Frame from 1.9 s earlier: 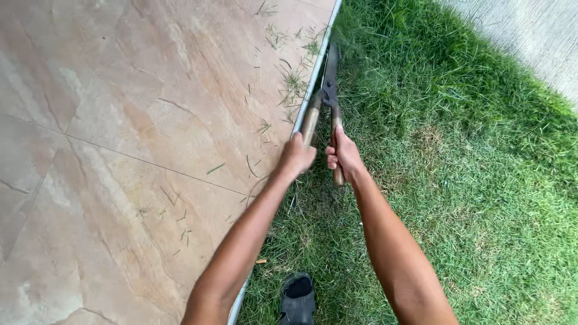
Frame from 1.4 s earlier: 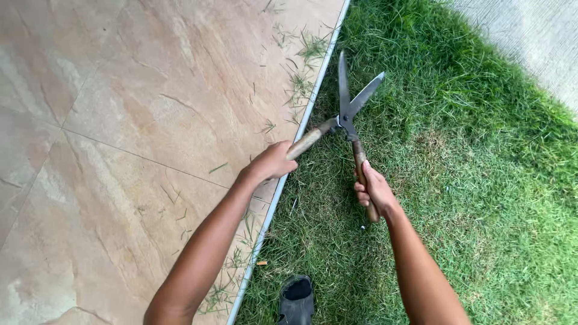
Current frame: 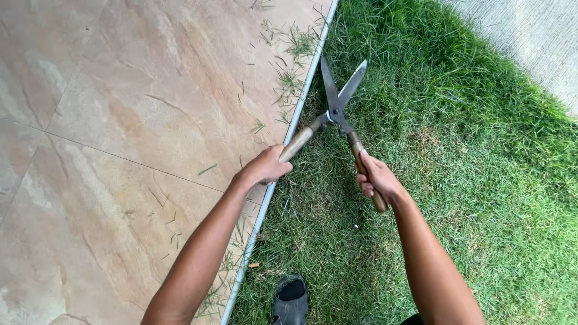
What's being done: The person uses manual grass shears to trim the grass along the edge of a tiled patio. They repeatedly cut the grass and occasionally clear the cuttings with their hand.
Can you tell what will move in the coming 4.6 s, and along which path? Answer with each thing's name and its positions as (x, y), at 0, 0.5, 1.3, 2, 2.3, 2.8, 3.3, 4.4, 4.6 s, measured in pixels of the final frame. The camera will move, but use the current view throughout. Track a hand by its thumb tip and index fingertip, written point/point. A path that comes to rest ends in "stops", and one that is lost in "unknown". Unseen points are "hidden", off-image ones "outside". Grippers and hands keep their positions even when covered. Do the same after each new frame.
wooden-handled grass shears: (335, 116) (321, 97) (339, 149) (346, 136) (335, 152) (341, 211) (343, 219) (366, 203) (367, 199)
left hand: (288, 160)/(284, 152) (302, 160)/(293, 153) (299, 202)/(296, 192) (304, 183)/(299, 176) (322, 219)/(315, 220) (328, 271)/(324, 280) (326, 274)/(323, 281) (316, 250)/(313, 243) (329, 245)/(324, 242)
right hand: (361, 154)/(356, 166) (337, 136)/(327, 153) (361, 190)/(354, 203) (368, 171)/(363, 186) (344, 209)/(344, 217) (354, 274)/(348, 270) (359, 280)/(351, 275) (386, 261)/(388, 238) (378, 254)/(381, 235)

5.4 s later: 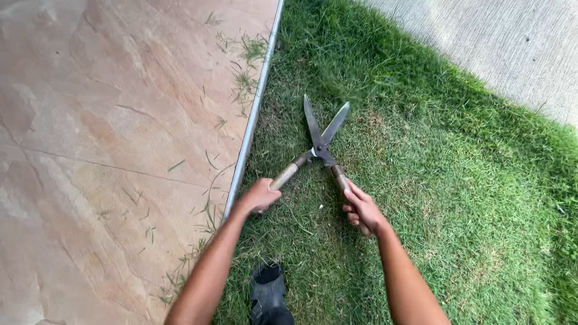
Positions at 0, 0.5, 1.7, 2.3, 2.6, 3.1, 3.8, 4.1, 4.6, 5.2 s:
wooden-handled grass shears: (320, 151) (317, 141) (314, 125) (324, 162) (337, 160) (333, 159) (338, 152) (331, 133) (323, 120) (328, 123)
left hand: (285, 197)/(283, 192) (280, 189)/(278, 184) (282, 172)/(281, 169) (292, 208)/(291, 204) (302, 209)/(299, 209) (299, 208)/(298, 204) (305, 199)/(302, 195) (304, 186)/(301, 182) (299, 176)/(297, 168) (301, 179)/(300, 173)
right hand: (345, 190)/(345, 175) (347, 181)/(344, 165) (349, 160)/(343, 148) (352, 202)/(351, 186) (349, 207)/(352, 193) (352, 202)/(354, 187) (361, 189)/(358, 174) (356, 180)/(355, 164) (346, 162)/(346, 147) (358, 165)/(357, 150)

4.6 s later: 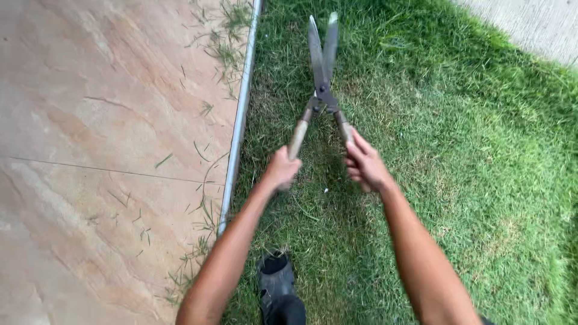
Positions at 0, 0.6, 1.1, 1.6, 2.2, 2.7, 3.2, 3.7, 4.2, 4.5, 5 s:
wooden-handled grass shears: (322, 96) (328, 100) (324, 106) (332, 119) (345, 118) (348, 118) (332, 159) (322, 173) (317, 197) (329, 189) (339, 215)
left hand: (299, 160)/(296, 151) (301, 164)/(299, 157) (296, 169)/(293, 155) (300, 174)/(297, 168) (306, 167)/(302, 163) (313, 170)/(310, 166) (279, 210)/(275, 203) (279, 194)/(262, 214) (301, 191)/(280, 213) (295, 195)/(273, 213) (292, 239)/(275, 255)
right hand: (349, 144)/(349, 127) (364, 147)/(362, 129) (359, 155)/(357, 135) (350, 166)/(352, 148) (357, 164)/(356, 152) (362, 163)/(362, 149) (389, 201)/(378, 180) (351, 193)/(345, 210) (320, 218)/(314, 227) (326, 216)/(320, 225) (352, 239)/(349, 266)

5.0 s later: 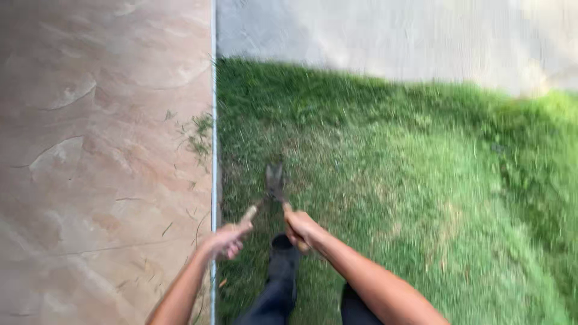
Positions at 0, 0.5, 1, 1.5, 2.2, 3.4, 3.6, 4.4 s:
wooden-handled grass shears: (274, 192) (325, 126) (315, 157) (295, 144) (289, 141) (312, 140) (313, 142) (323, 136)
left hand: (249, 218)/(239, 231) (299, 180)/(302, 176) (289, 182)/(287, 191) (272, 174)/(268, 183) (279, 172)/(282, 180) (290, 170)/(289, 179) (295, 170)/(292, 179) (305, 165)/(304, 176)
right hand: (283, 204)/(290, 225) (367, 142)/(370, 145) (333, 177)/(336, 187) (316, 164)/(317, 176) (306, 154)/(305, 164) (329, 158)/(328, 169) (327, 159)/(328, 170) (338, 154)/(337, 164)

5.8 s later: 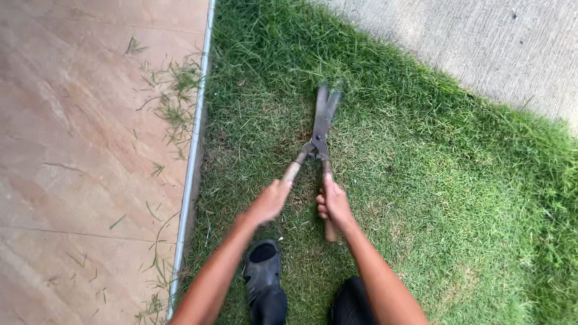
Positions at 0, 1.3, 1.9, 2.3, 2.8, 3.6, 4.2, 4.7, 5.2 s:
wooden-handled grass shears: (319, 144) (276, 114) (238, 123) (231, 88) (233, 65) (206, 72) (200, 75) (194, 60) (194, 39)
left hand: (283, 186)/(279, 192) (224, 199)/(229, 224) (63, 262)/(87, 268) (93, 207)/(115, 215) (134, 95)/(136, 149) (142, 103)/(155, 124) (159, 115)/(167, 130) (163, 104)/(172, 121) (161, 87)/(169, 97)
right hand: (332, 174)/(326, 190) (322, 158)/(328, 194) (385, 191)/(377, 235) (390, 158)/(376, 182) (280, 124)/(268, 160) (238, 114)/(236, 136) (220, 107)/(218, 128) (222, 90)/(220, 113) (225, 80)/(224, 102)

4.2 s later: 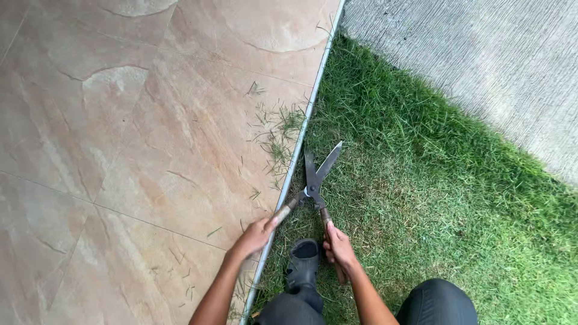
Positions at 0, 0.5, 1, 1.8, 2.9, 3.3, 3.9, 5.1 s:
wooden-handled grass shears: (312, 190) (310, 178) (314, 166) (325, 153) (324, 143) (333, 142) (330, 133) (335, 129)
left hand: (281, 222)/(281, 227) (284, 210)/(283, 218) (287, 201)/(287, 204) (294, 186)/(293, 195) (299, 180)/(298, 185) (299, 173)/(298, 179) (310, 164)/(308, 179) (310, 159)/(309, 171)
right hand: (324, 219)/(320, 234) (329, 209)/(323, 223) (332, 201)/(328, 215) (338, 187)/(333, 202) (342, 173)/(339, 189) (346, 171)/(340, 185) (348, 160)/(343, 178) (348, 154)/(342, 172)

